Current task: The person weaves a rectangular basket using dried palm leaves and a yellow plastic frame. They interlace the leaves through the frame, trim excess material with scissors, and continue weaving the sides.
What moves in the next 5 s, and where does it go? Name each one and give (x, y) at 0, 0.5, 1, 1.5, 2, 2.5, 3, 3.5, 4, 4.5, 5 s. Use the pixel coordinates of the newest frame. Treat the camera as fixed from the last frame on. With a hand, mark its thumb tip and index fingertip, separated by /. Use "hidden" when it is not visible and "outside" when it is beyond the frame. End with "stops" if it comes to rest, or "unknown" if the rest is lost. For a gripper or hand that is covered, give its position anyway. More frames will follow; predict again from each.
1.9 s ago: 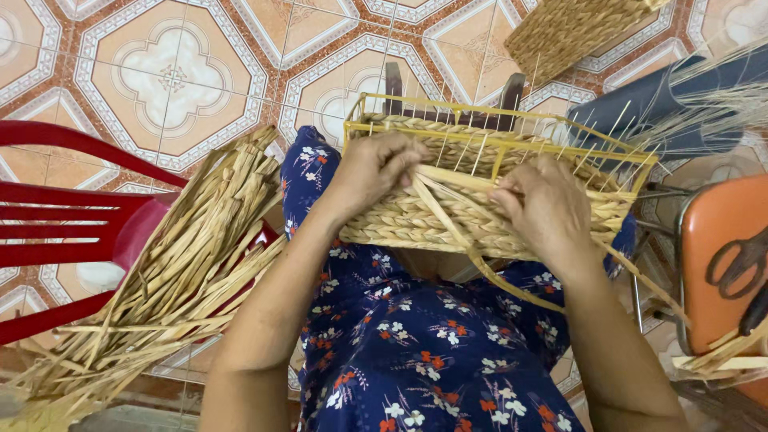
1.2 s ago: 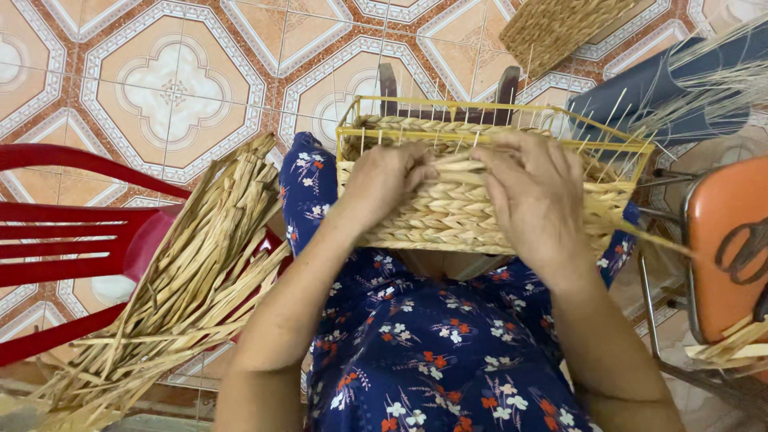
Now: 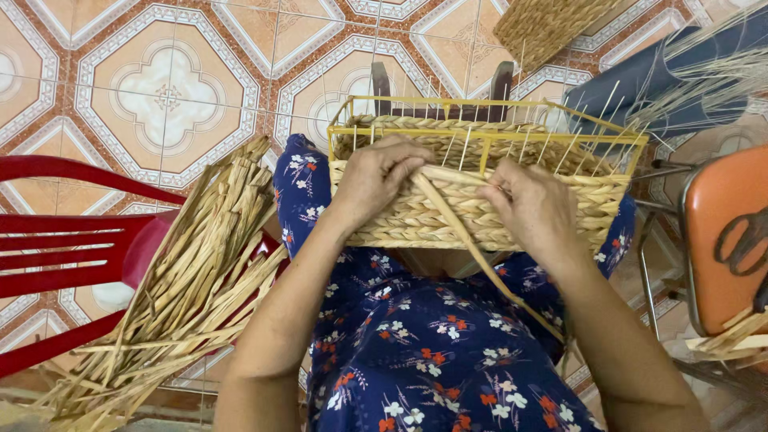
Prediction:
dried palm leaf weaving strands: (454, 180) (438, 195) (440, 164) (471, 144) (486, 177) (472, 180) (465, 183) (482, 190) (471, 190) (475, 184) (488, 175)
left hand: (422, 164)/(430, 156) (424, 163)/(432, 159) (430, 173)/(425, 176) (428, 160)/(420, 153) (435, 161)/(431, 163) (435, 154)/(440, 158) (443, 183)/(451, 171) (448, 173)/(443, 165) (459, 161)/(460, 163) (430, 151)/(431, 145) (473, 183)/(461, 177)
right hand: (482, 195)/(499, 192) (449, 215)/(456, 203) (445, 164)/(449, 170) (461, 186)/(456, 172) (440, 186)/(437, 185) (497, 185)/(516, 185) (476, 198)/(466, 182) (467, 173)/(472, 163) (471, 199)/(491, 168) (506, 185)/(511, 177) (503, 174)/(516, 162)

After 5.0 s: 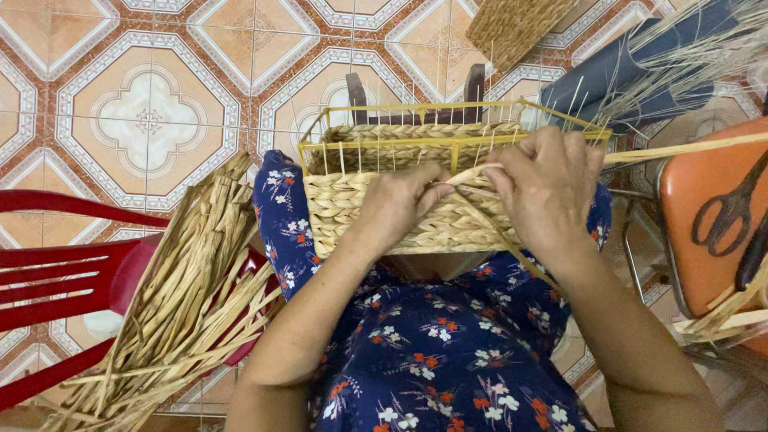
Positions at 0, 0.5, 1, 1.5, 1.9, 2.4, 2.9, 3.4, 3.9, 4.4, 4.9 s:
dried palm leaf weaving strands: (470, 178) (459, 142) (465, 201) (474, 182) (493, 180) (518, 179) (526, 181) (535, 188) (523, 204) (485, 186) (492, 166)
left hand: (456, 187)/(443, 181) (447, 181)/(431, 180) (444, 176)/(454, 153) (445, 168)/(444, 168) (363, 154)/(369, 141) (315, 177)/(309, 154) (319, 170)/(317, 150) (312, 179)/(312, 156) (305, 175)/(301, 154) (431, 186)/(459, 163) (454, 176)/(449, 165)
right hand: (485, 176)/(496, 163) (462, 176)/(453, 164) (470, 154)/(465, 146) (498, 156)/(493, 155) (539, 160)/(530, 164) (586, 180)/(583, 178) (595, 185)/(607, 161) (613, 190)/(614, 191) (603, 209)/(583, 216) (460, 206)/(464, 179) (482, 200)/(479, 186)

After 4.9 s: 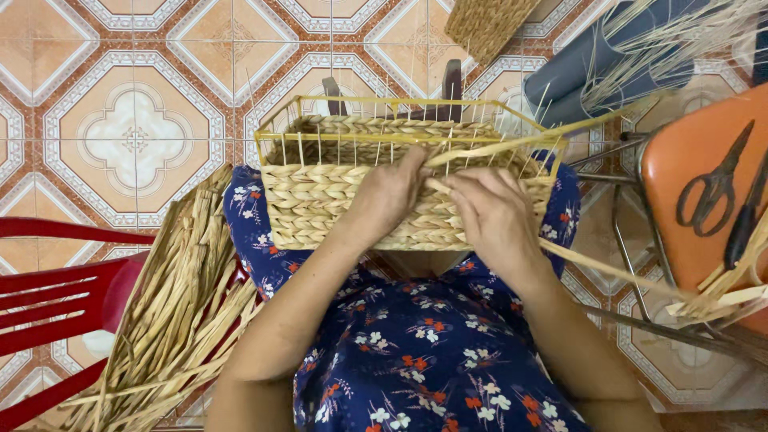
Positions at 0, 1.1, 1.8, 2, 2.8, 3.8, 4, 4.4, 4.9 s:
woven basket with yellow frame: (408, 176) (403, 170) (414, 170) (410, 168) (411, 159) (411, 165) (412, 164) (411, 162) (405, 156)
dried palm leaf weaving strands: (462, 158) (444, 185) (476, 147) (488, 172) (487, 169) (491, 142) (496, 147) (497, 156) (495, 168)
left hand: (427, 171)/(421, 160) (431, 164)/(443, 153) (446, 159)/(439, 155) (440, 163)/(440, 161) (451, 154)/(460, 143) (453, 155)/(449, 158) (461, 162)/(454, 157) (458, 153)/(459, 160) (463, 150)/(472, 151)
right hand: (452, 194)/(448, 180) (454, 175)/(462, 170) (474, 178)/(472, 167) (456, 160)/(455, 149) (511, 173)/(527, 168) (487, 181)/(484, 167) (479, 159)/(477, 143) (480, 183)/(475, 175) (520, 174)/(539, 175)

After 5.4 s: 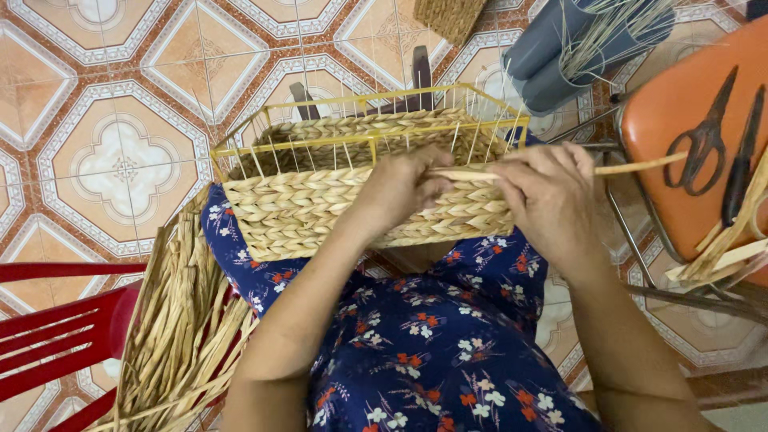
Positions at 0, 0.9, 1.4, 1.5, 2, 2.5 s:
dried palm leaf weaving strands: (470, 175) (474, 175) (469, 184) (475, 178) (488, 179) (471, 145)
left hand: (447, 183)/(448, 170) (453, 162)/(457, 160) (425, 171)/(435, 141) (433, 171)/(443, 141) (460, 188)/(463, 167) (449, 160)/(449, 161)
right hand: (490, 183)/(489, 171) (504, 178)/(514, 169) (485, 211)/(490, 199) (498, 195)/(498, 183) (514, 190)/(510, 179) (474, 157)/(476, 148)

